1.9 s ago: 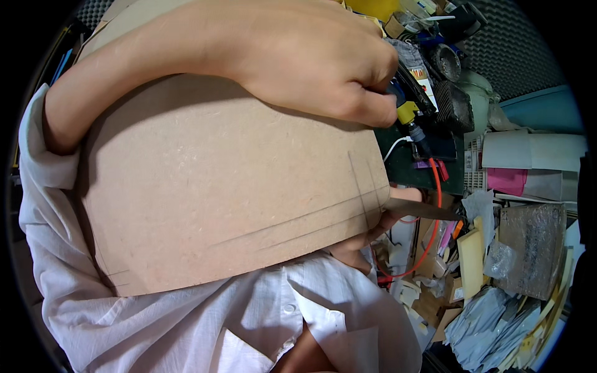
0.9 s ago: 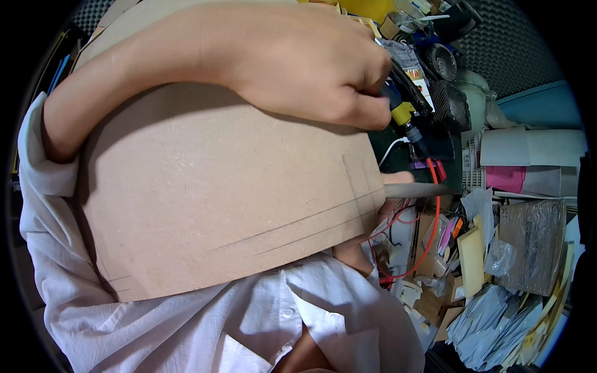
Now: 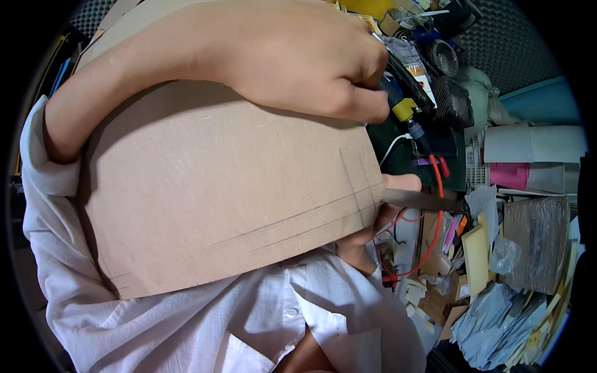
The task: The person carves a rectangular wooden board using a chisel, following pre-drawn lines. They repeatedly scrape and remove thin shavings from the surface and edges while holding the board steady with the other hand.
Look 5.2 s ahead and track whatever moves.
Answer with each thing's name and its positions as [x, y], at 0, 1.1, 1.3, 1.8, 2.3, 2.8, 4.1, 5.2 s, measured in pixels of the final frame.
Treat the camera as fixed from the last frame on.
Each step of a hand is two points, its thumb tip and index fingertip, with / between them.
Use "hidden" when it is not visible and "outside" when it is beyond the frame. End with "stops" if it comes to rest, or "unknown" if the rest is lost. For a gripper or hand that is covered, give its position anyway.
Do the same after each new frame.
pointed metal file: [418, 200] [414, 190] [405, 197] [416, 191] [418, 185] [403, 191] [395, 176] [398, 188]
right hand: [357, 195]/[362, 184] [369, 204]/[373, 186] [369, 203]/[370, 186] [365, 202]/[365, 192] [361, 200]/[368, 192] [372, 197]/[373, 185] [368, 189]/[365, 177] [356, 201]/[365, 187]

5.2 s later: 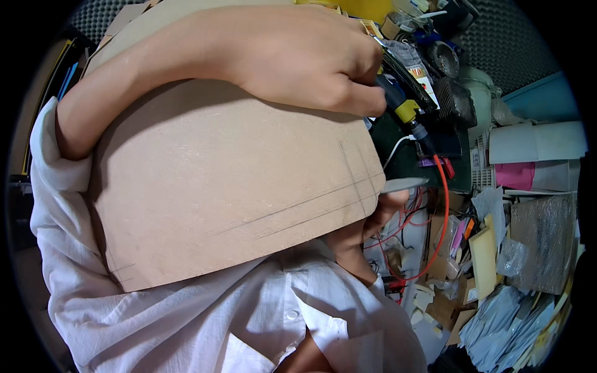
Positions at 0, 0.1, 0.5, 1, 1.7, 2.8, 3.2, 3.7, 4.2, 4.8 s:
pointed metal file: [401, 184] [410, 183] [406, 187] [405, 188] [398, 188] [398, 191] [398, 188] [383, 208] [385, 188] [388, 187]
right hand: [359, 198]/[368, 184] [356, 203]/[366, 191] [364, 199]/[377, 186] [358, 199]/[376, 187] [372, 202]/[369, 174] [358, 199]/[364, 181] [353, 200]/[364, 182] [365, 205]/[372, 197] [348, 194]/[364, 181] [341, 184]/[352, 173]

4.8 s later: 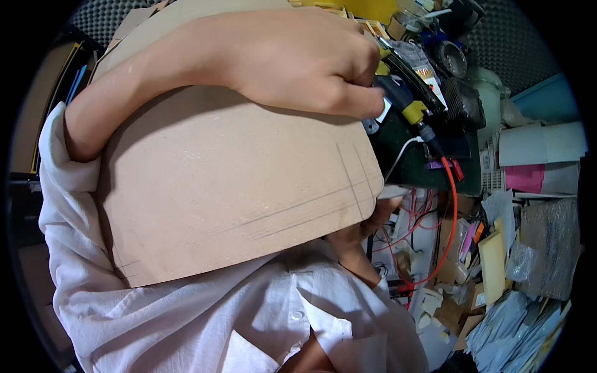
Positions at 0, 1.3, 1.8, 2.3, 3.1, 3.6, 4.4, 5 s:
wooden board with pencil lines: [229, 142] [226, 121] [226, 120] [218, 126] [221, 133] [226, 134] [221, 140] [225, 143]
pointed metal file: [392, 191] [354, 134] [334, 148] [388, 169] [389, 173] [400, 175] [395, 167] [411, 181]
left hand: [380, 109]/[329, 96] [356, 88]/[292, 78] [357, 97]/[295, 82] [364, 99]/[312, 88] [377, 100]/[322, 87] [369, 103]/[314, 91] [380, 109]/[323, 98] [380, 106]/[320, 97]
right hand: [344, 187]/[356, 177] [356, 175]/[358, 174] [337, 179]/[342, 177] [378, 192]/[373, 184] [365, 186]/[365, 186] [377, 183]/[372, 182] [369, 178]/[365, 173] [365, 194]/[369, 185]

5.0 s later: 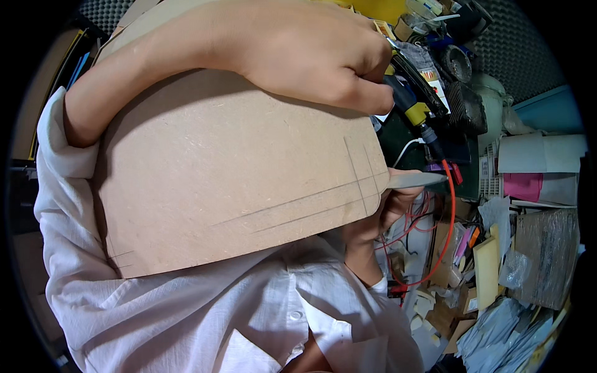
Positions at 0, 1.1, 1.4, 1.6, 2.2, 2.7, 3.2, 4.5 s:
pointed metal file: [413, 180] [412, 188] [403, 188] [417, 188] [396, 191] [408, 194] [418, 168] [409, 176]
right hand: [366, 191]/[371, 182] [366, 204]/[368, 183] [370, 201]/[376, 181] [362, 196]/[375, 183] [366, 196]/[375, 185] [365, 189]/[372, 182] [369, 173]/[372, 166] [363, 180]/[371, 175]

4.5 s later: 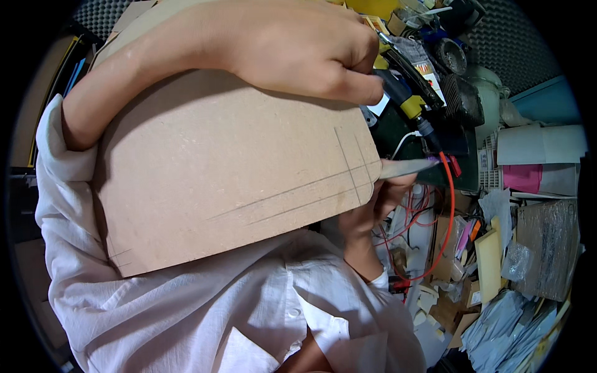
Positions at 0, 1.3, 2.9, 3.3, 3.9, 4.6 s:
wooden board with pencil lines: [224, 128] [223, 129] [210, 106] [191, 73] [177, 86] [189, 89]
pointed metal file: [405, 167] [397, 183] hidden hidden hidden hidden
left hand: [377, 100]/[318, 88] [369, 97]/[318, 81] [371, 81]/[295, 70] [365, 92]/[310, 78] [374, 93]/[311, 84] [372, 90]/[313, 84]
right hand: [359, 173]/[367, 167] [357, 189]/[355, 181] unknown

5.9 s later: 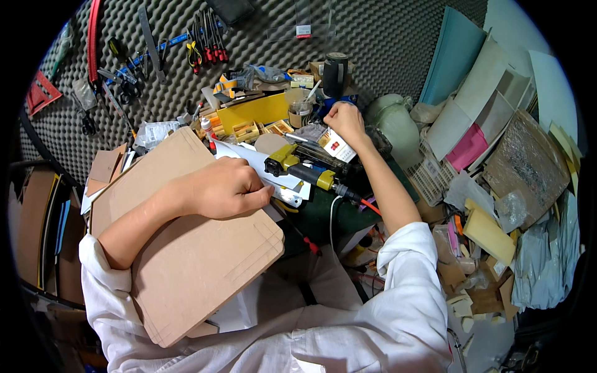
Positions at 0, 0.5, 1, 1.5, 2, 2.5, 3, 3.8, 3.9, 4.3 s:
wooden board with pencil lines: [181, 229] [186, 229] [193, 229] [193, 231] [188, 232] [185, 231] [190, 230] [187, 229] stops
white cigarette: hidden [354, 112] [359, 198] [353, 319] stops
red lighter: [386, 195] [386, 195] [386, 195] [386, 195] [390, 199] [390, 230] [351, 274] [371, 239] [385, 206] [387, 182]
right hand: [328, 117]/[333, 114] [360, 78]/[359, 83] [426, 363]/[402, 369] [397, 236]/[399, 217] [391, 202]/[393, 193] [389, 225]/[385, 216] [366, 257]/[335, 285] [400, 228]/[367, 225] [397, 201]/[386, 200] [388, 188]/[391, 177]

